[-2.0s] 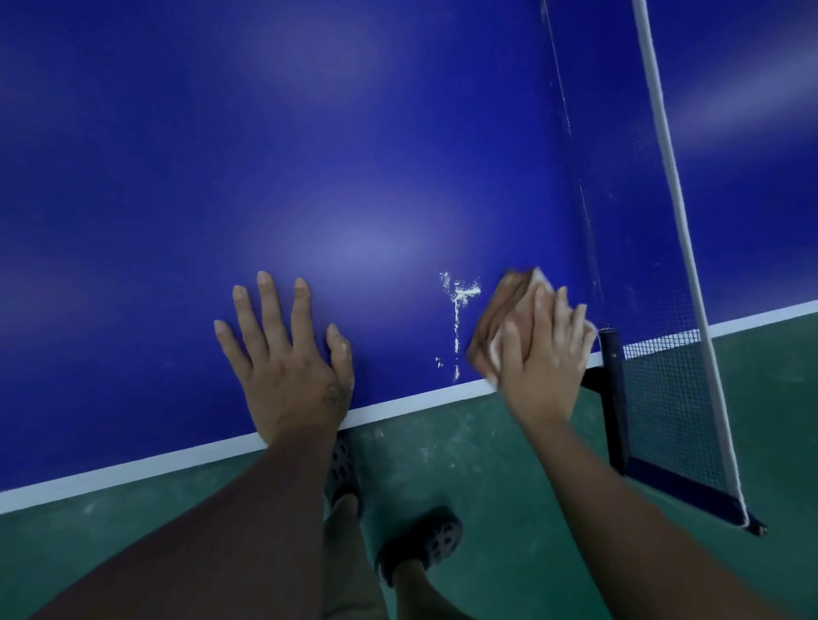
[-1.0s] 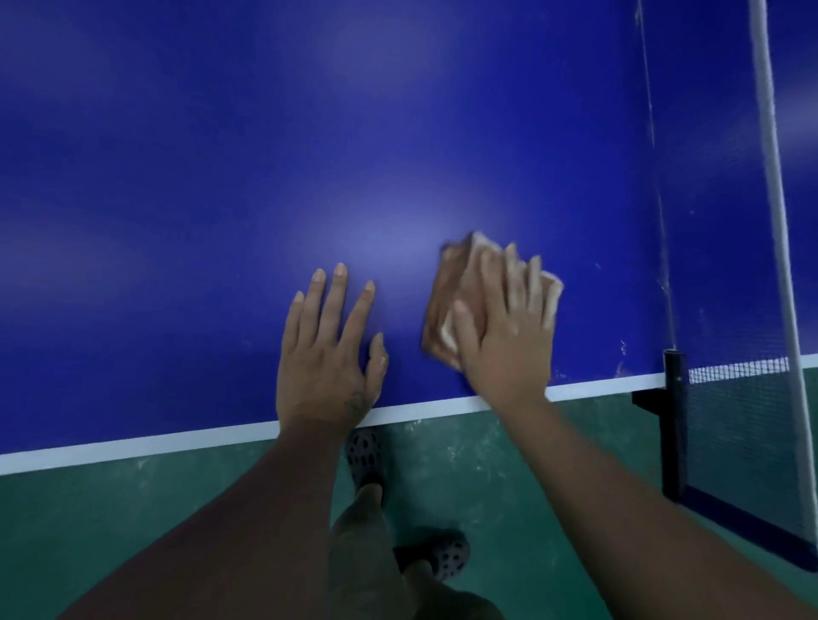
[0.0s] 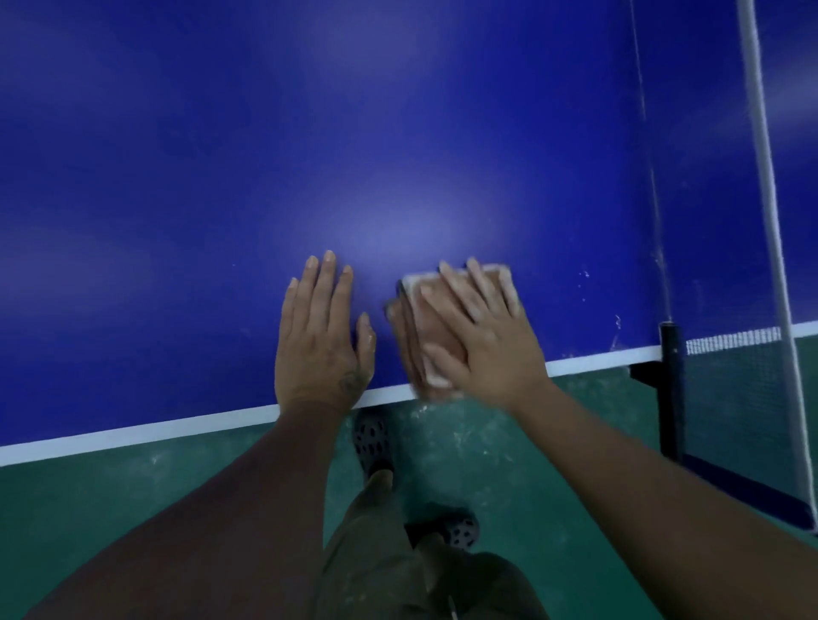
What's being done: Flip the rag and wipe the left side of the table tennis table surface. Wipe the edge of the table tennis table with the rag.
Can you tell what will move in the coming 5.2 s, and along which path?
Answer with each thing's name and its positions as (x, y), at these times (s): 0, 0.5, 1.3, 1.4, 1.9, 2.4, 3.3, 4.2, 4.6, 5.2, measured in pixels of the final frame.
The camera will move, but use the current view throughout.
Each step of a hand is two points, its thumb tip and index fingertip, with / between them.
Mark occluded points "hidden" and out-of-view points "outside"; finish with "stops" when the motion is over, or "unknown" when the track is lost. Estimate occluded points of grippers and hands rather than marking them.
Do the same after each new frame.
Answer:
brown and white rag: (441, 327) (558, 330) (496, 370) (545, 335) (587, 326) (612, 327) (491, 414) outside outside outside
left hand: (354, 310)/(332, 263) (356, 311)/(332, 264) (352, 312)/(336, 267) (353, 311)/(336, 266) (457, 310)/(451, 266) (469, 313)/(463, 264) (464, 314)/(463, 273) outside outside outside
right hand: (431, 341)/(433, 281) (549, 329)/(598, 318) (478, 380)/(491, 330) (536, 331)/(564, 292) (583, 322)/(615, 289) (609, 321)/(647, 298) (495, 434)/(504, 380) outside outside outside

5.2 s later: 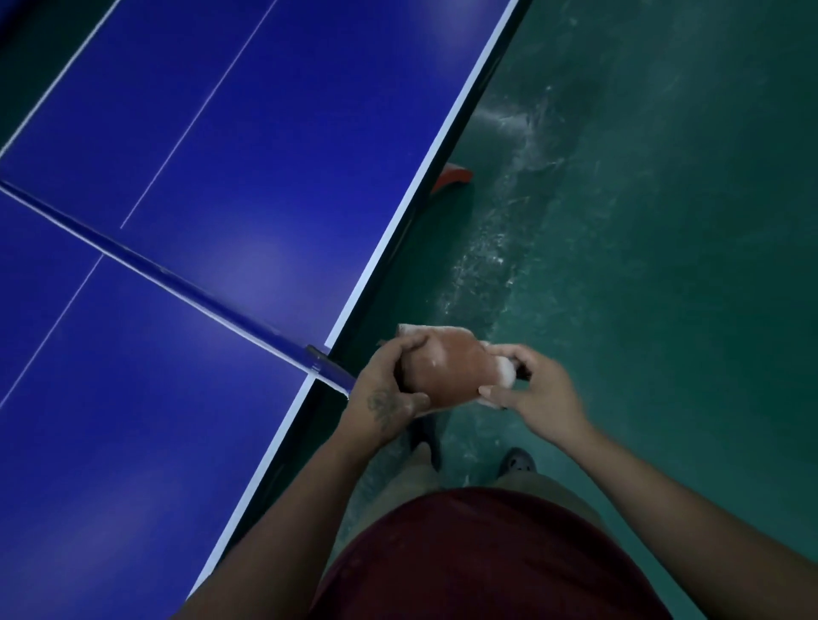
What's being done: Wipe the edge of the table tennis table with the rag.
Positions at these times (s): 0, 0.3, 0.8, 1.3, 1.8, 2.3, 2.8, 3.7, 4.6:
brown and white rag: (452, 368) (422, 349) (385, 318) (351, 311) (384, 247) (377, 257) (395, 225) (429, 160) (443, 143)
left hand: (425, 404)/(426, 339) (387, 351)/(389, 312) (343, 258)/(343, 240) (338, 254)/(341, 234) (333, 252)/(339, 235) (334, 252)/(337, 235) (369, 172)/(359, 160) (368, 175)/(358, 161) (390, 131)/(383, 119)
right hand: (478, 392)/(482, 355) (437, 359)/(453, 359) (379, 322)/(396, 327) (348, 312)/(358, 318) (384, 232)/(404, 241) (377, 242)/(401, 249) (397, 210)/(421, 224) (428, 144)/(451, 155) (438, 129)/(454, 144)

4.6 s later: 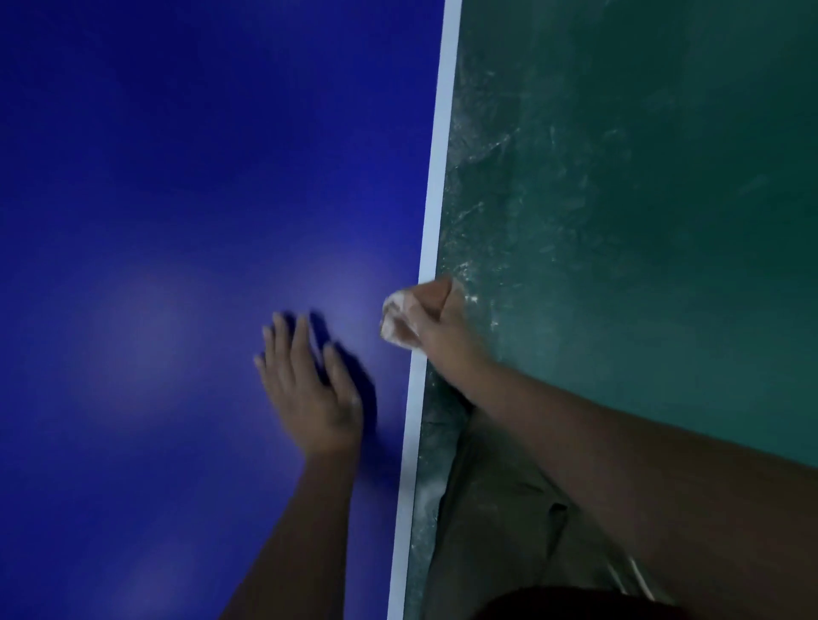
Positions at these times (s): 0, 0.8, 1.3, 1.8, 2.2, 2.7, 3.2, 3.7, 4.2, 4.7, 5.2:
brown and white rag: (417, 312) (425, 239) (433, 145) (434, 102) (433, 74) (440, 10) outside outside outside outside outside
left hand: (322, 347)/(298, 321) (357, 134)/(328, 96) (355, 134)/(328, 96) (355, 138)/(329, 102) outside outside outside outside outside outside outside
right hand: (404, 302)/(431, 294) (420, 224)/(456, 216) (427, 123)/(469, 134) (429, 70)/(463, 98) (425, 38)/(471, 74) outside/(477, 17) outside outside outside outside outside

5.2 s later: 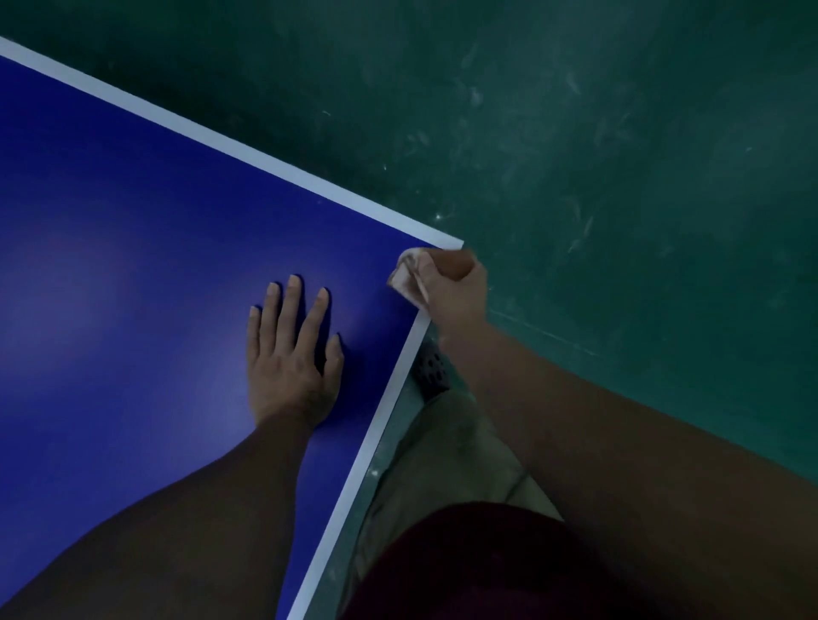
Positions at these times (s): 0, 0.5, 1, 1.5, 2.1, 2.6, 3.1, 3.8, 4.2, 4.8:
brown and white rag: (428, 274) (438, 251) (433, 248) (318, 210) (304, 205) (328, 211) (240, 173) (216, 157) (144, 132) (119, 125)
left hand: (328, 332)/(311, 287) (328, 330)/(311, 286) (287, 275)/(235, 261) (260, 246)/(206, 255) (253, 251)/(201, 257) (256, 255)/(203, 262) (255, 259)/(201, 265) (257, 264)/(209, 272) (258, 264)/(214, 276) outside
right hand: (417, 257)/(448, 253) (423, 249)/(445, 229) (413, 245)/(427, 218) (297, 202)/(323, 186) (279, 195)/(309, 181) (301, 201)/(322, 176) (212, 166)/(237, 134) (188, 155)/(214, 131) (126, 136)/(137, 130) (79, 111)/(124, 96)

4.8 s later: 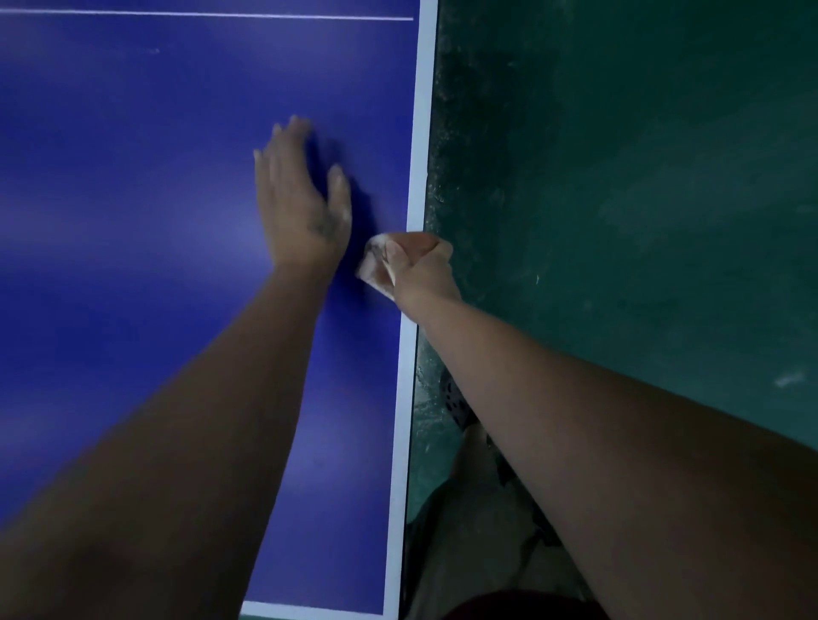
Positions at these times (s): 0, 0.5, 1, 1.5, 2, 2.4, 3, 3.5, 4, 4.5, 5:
brown and white rag: (399, 261) (402, 187) (406, 88) (412, 8) outside outside outside outside outside outside outside
left hand: (324, 169)/(295, 129) (347, 51)/(306, 8) (339, 55)/(305, 7) (340, 53)/(303, 9) (338, 66)/(303, 20) outside outside outside outside outside outside
right hand: (392, 239)/(432, 243) (394, 158)/(436, 173) (399, 52)/(444, 85) outside/(444, 15) outside outside outside outside outside outside outside

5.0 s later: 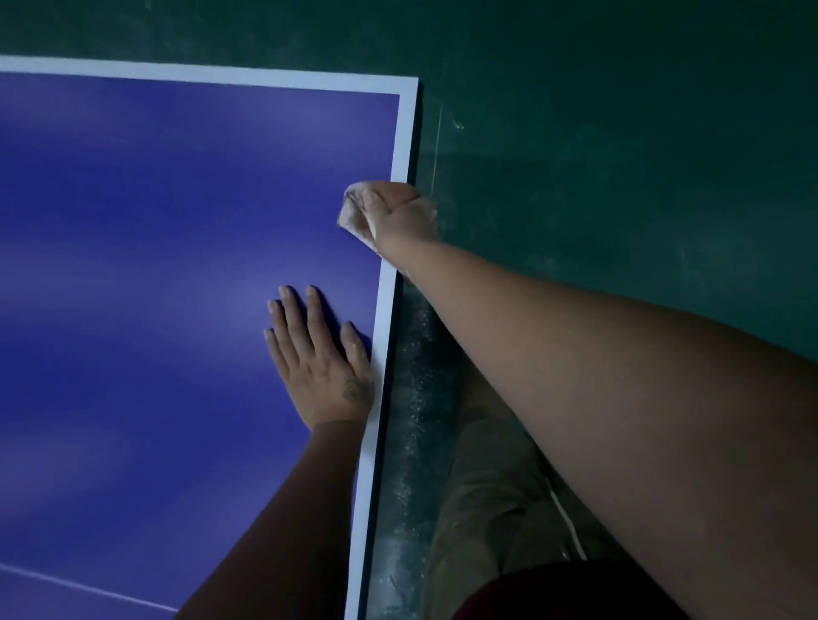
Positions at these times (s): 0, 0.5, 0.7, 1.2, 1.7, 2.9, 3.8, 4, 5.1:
brown and white rag: (380, 211) (392, 160) (394, 206) (390, 98) (298, 105) (285, 111) (176, 104) (200, 93) (92, 97)
left hand: (338, 325)/(299, 294) (322, 211)/(265, 194) (291, 142)/(233, 130) (291, 150)/(239, 136) (290, 157)/(242, 140) (237, 162)/(192, 178) (242, 165)/(201, 187) (243, 167)/(198, 187) outside
right hand: (364, 187)/(405, 201) (383, 135)/(435, 140) (381, 189)/(420, 187) (370, 94)/(394, 71) (272, 100)/(297, 74) (247, 97)/(289, 91) (141, 96)/(179, 77) (171, 91)/(193, 73) (58, 90)/(98, 78)

